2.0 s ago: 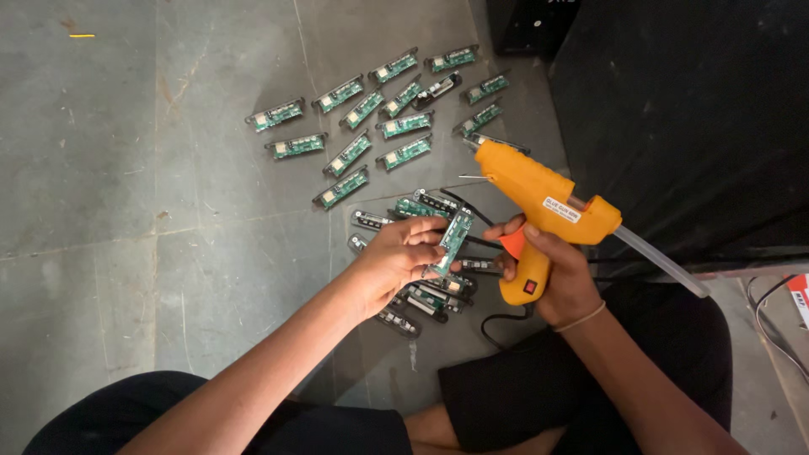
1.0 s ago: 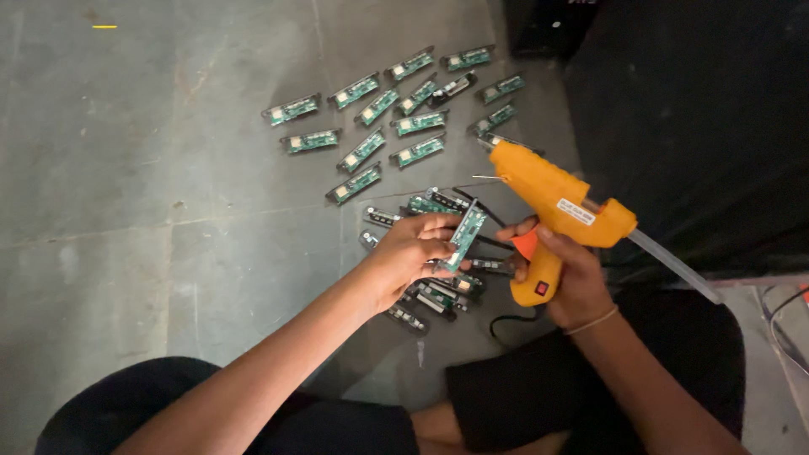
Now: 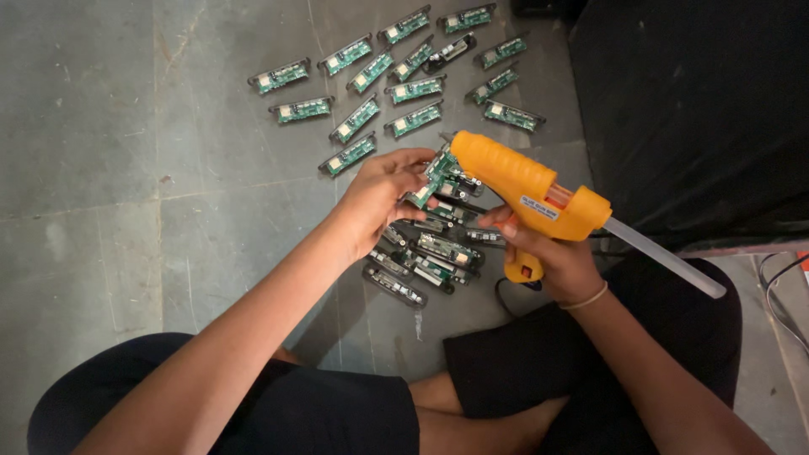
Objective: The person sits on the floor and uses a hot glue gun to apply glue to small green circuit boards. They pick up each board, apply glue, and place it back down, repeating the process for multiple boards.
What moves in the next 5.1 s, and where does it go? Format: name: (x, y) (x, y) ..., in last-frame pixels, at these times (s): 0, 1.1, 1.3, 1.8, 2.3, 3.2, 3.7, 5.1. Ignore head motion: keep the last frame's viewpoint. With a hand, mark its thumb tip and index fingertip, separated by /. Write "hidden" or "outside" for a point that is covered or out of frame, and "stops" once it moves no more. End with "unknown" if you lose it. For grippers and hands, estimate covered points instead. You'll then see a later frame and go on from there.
green circuit board in plastic housing: (431, 178) (429, 160) (431, 161) (439, 164) (440, 154) (434, 149) (435, 148) (438, 141)
left hand: (422, 180)/(437, 158) (415, 163)/(432, 159) (416, 166)/(429, 158) (433, 179)/(435, 166) (427, 165)/(429, 166) (417, 150)/(417, 154) stops
right hand: (506, 227)/(500, 214) (514, 215)/(513, 199) (516, 216)/(513, 201) (515, 217)/(514, 207) (520, 218)/(512, 208) (507, 231)/(504, 215) (496, 236)/(494, 227) (495, 236)/(503, 229)

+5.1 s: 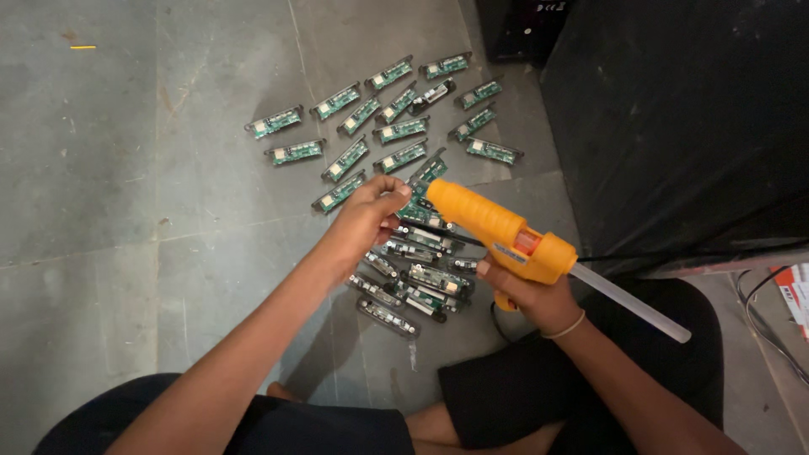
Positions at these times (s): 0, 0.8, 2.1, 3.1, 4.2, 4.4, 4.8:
yellow hot glue gun: (502, 234) (503, 234) (502, 231) (509, 228) (506, 230) (517, 225) (517, 227)

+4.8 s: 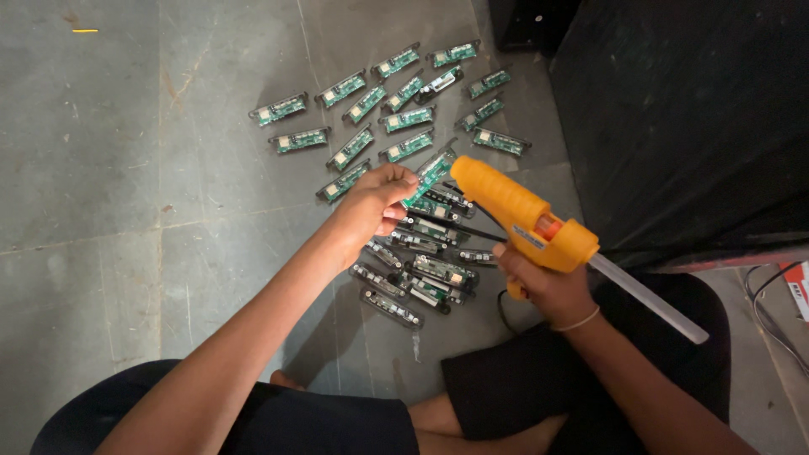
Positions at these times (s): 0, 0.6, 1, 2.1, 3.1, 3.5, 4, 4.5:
yellow hot glue gun: (525, 217) (527, 214) (527, 215) (537, 213) stops
green circuit board in plastic housing: (429, 178) (428, 177) (427, 179) (417, 166) (422, 174) (419, 170) stops
left hand: (412, 185)/(412, 188) (411, 184)/(412, 187) (410, 185)/(410, 189) (394, 169)/(402, 172) (391, 174)/(397, 182) (388, 170)/(393, 175) (385, 165)/(389, 172) (386, 164)/(389, 184)
right hand: (496, 252)/(506, 247) (500, 250)/(510, 244) (499, 251)/(511, 243) (510, 245)/(507, 226) (513, 246)/(514, 234) (516, 250)/(516, 238) (513, 249)/(516, 231) (513, 249)/(514, 237)

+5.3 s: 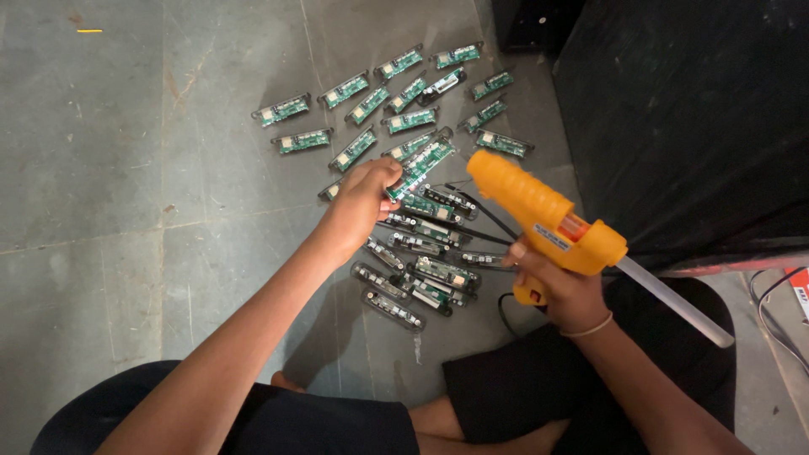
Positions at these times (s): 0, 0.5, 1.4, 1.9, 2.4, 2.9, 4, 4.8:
yellow hot glue gun: (545, 216) (512, 236) (513, 238) (517, 233) (521, 231) (526, 231) (521, 236) (505, 238)
green circuit board in plastic housing: (420, 168) (410, 150) (396, 149) (394, 152) (394, 152) (391, 149) (387, 141) (368, 127)
left hand: (389, 174)/(400, 184) (401, 165)/(410, 178) (410, 163)/(420, 165) (407, 164)/(424, 176) (413, 165)/(424, 170) (414, 165)/(424, 165) (406, 169)/(412, 155) (384, 151)/(397, 145)
right hand: (515, 251)/(518, 240) (490, 274)/(484, 264) (491, 273)/(486, 265) (492, 270)/(498, 269) (495, 270)/(501, 265) (500, 267)/(503, 261) (496, 275)/(501, 264) (485, 275)/(496, 267)

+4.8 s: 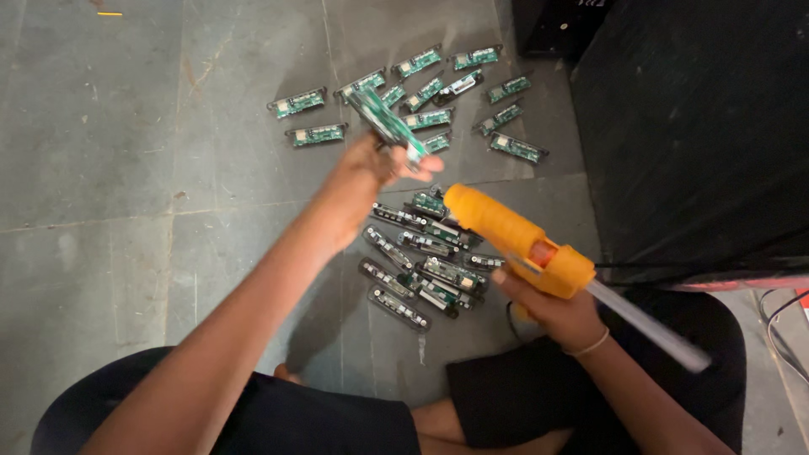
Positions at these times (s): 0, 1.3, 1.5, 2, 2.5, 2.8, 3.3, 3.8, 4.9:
yellow hot glue gun: (520, 243) (709, 250) (604, 203) (575, 192) (571, 191) (577, 191) (561, 195) stops
green circuit board in plastic housing: (388, 125) (284, 182) (301, 184) (301, 174) stops
green circuit board in plastic housing: (399, 216) (399, 216) (399, 216) (399, 216) (399, 216) (399, 216) (399, 216) (399, 207) (371, 195)
left hand: (401, 150)/(414, 145) (270, 187)/(279, 178) (286, 188)/(298, 178) (286, 130)/(284, 122) (223, 28)/(245, 37) (281, 77)/(285, 84) (380, 208)/(391, 191) (376, 196)/(383, 194) (388, 160)/(387, 141)
right hand: (497, 279)/(509, 271) (761, 243)/(764, 189) (577, 226)/(581, 198) (555, 207)/(562, 184) (551, 206)/(560, 181) (557, 205)/(567, 179) (546, 209)/(551, 185) stops

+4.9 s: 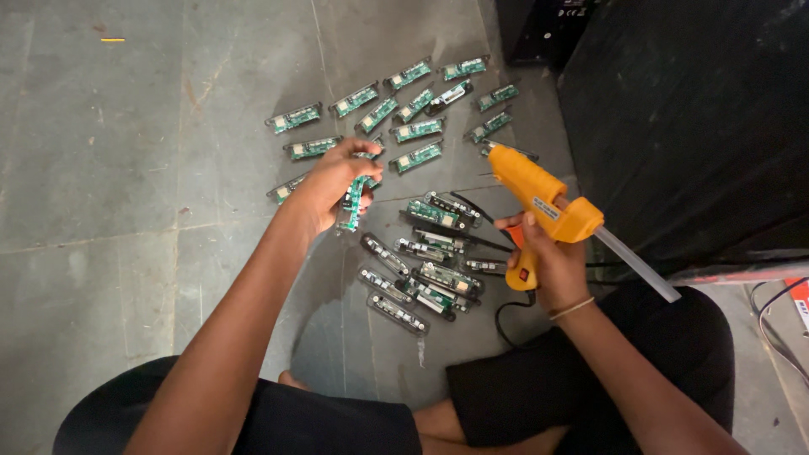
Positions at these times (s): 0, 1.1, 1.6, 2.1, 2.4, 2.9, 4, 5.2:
yellow hot glue gun: (544, 200) (543, 196) (543, 194) (544, 194) (543, 197) (541, 197) (536, 197) (506, 223)
green circuit board in plastic housing: (353, 202) (357, 207) (362, 205) (367, 199) (380, 195) (393, 203) (418, 187) (427, 169)
left hand: (378, 170)/(377, 153) (380, 175)/(380, 159) (382, 178)/(380, 155) (367, 191)/(376, 151) (375, 192)/(374, 171) (394, 189)/(397, 186) (402, 201)/(410, 177) (412, 172)/(424, 168)
right hand: (528, 215)/(531, 192) (527, 211)/(532, 191) (528, 208)/(531, 188) (530, 209)/(531, 189) (528, 211)/(532, 190) (527, 210)/(531, 189) (524, 212)/(527, 186) (492, 251)/(491, 226)

